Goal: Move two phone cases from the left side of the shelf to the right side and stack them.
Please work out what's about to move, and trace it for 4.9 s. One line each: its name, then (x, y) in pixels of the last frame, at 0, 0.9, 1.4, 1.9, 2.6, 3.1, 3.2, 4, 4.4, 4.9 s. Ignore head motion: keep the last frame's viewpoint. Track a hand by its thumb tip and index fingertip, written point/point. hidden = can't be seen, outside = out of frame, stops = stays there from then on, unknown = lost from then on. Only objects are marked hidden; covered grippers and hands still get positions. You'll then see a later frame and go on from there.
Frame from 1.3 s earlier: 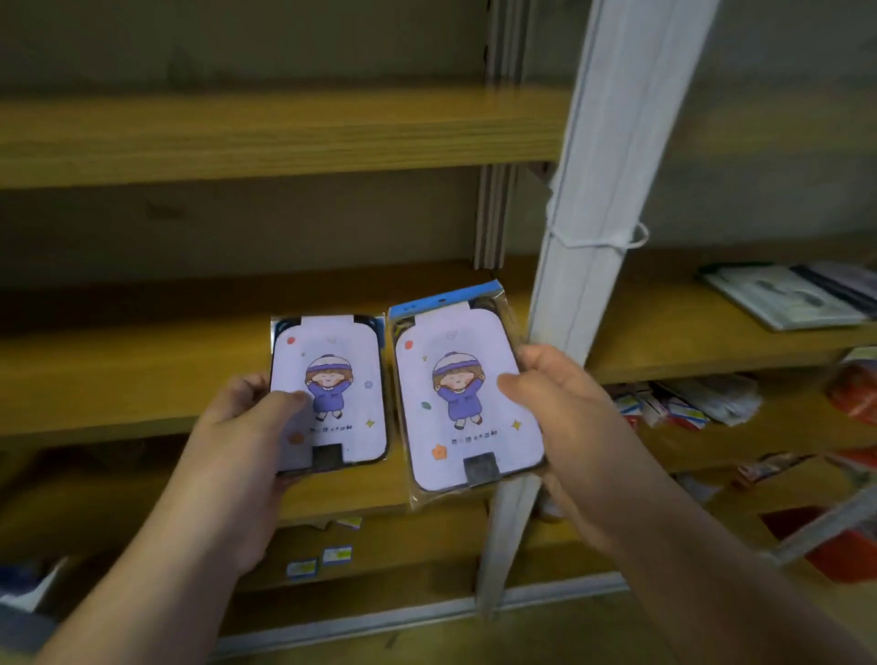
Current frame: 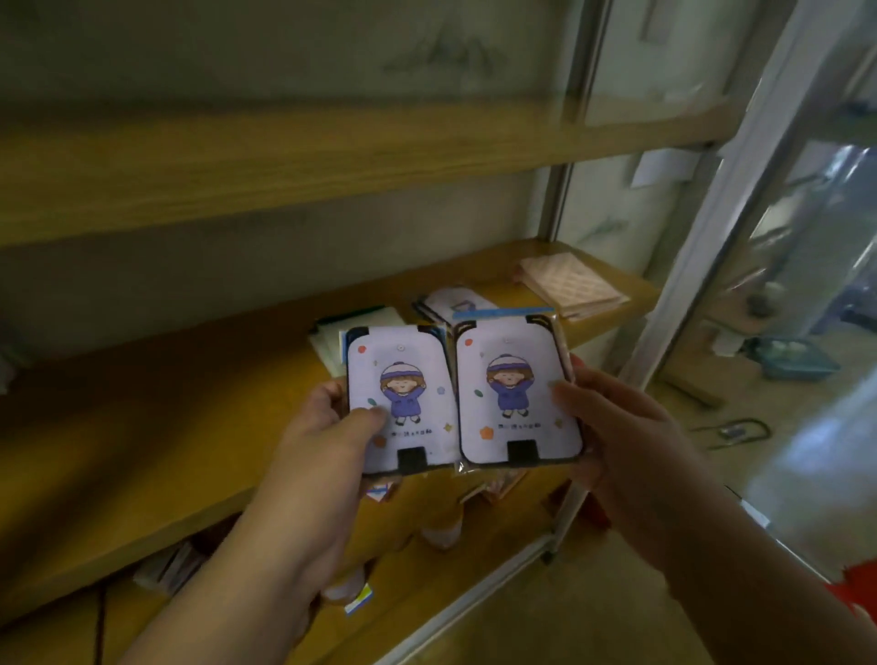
purple cartoon phone case: (401, 398) (475, 304) (500, 315) hidden hidden hidden hidden hidden hidden hidden
purple cartoon phone case: (514, 388) (534, 298) (458, 300) (456, 300) (464, 299) stops
stack of purple cartoon phone cases: (455, 304) (455, 304) (455, 304) (455, 304) (455, 304) (455, 304) (455, 304) (455, 304) (455, 304) (478, 338)
stack of pale green footprint-print packages: (343, 339) (343, 339) (343, 339) (343, 339) (370, 345) (349, 334) (346, 329) (338, 350) (337, 363) (324, 366)
left hand: (388, 410)/(381, 380) (458, 310)/(456, 288) (443, 327)/(454, 289) (381, 330)/(361, 317) (335, 328)/(339, 338) (337, 320)/(315, 307) (335, 326)/(306, 297) (329, 345)/(312, 359) (330, 333)/(284, 332) (478, 309)/(472, 301)
right hand: (555, 386)/(535, 377) (573, 277)/(560, 272) (482, 274)/(490, 279) (456, 288)/(454, 268) (381, 358)/(384, 316) (360, 314)/(355, 292) (357, 318)/(356, 290) (339, 338)/(352, 346) (354, 317)/(373, 305) (479, 288)/(482, 301)

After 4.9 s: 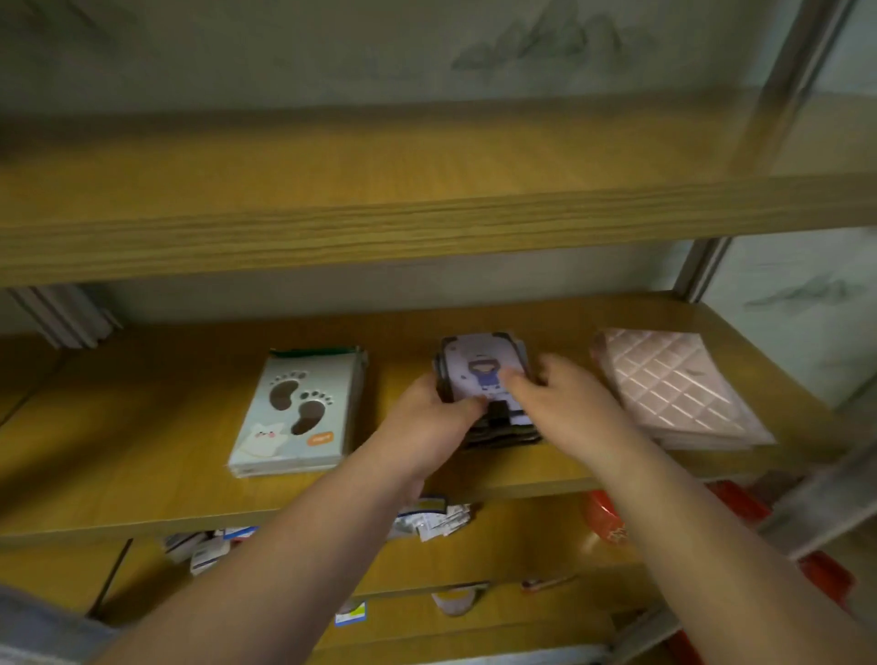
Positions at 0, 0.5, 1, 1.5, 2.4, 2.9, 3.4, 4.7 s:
stack of purple cartoon phone cases: (493, 428) (496, 434) (490, 309) (481, 293) (487, 436) stops
stack of pink quilted packages: (674, 387) (674, 387) (674, 387) (674, 387) (648, 383) (644, 385) (674, 357) (662, 374)
left hand: (487, 397)/(480, 386) (505, 379)/(486, 385) (487, 398)/(462, 330) (481, 388)/(462, 358) (640, 373)/(596, 336) (666, 377)/(657, 376) (709, 343)/(680, 315) (688, 358)/(655, 364)
right hand: (501, 369)/(511, 382) (500, 395)/(500, 394) (485, 413)/(516, 326) (484, 405)/(490, 350) (673, 348)/(691, 325) (694, 395)/(698, 395) (732, 342)/(725, 319) (691, 358)/(697, 366)

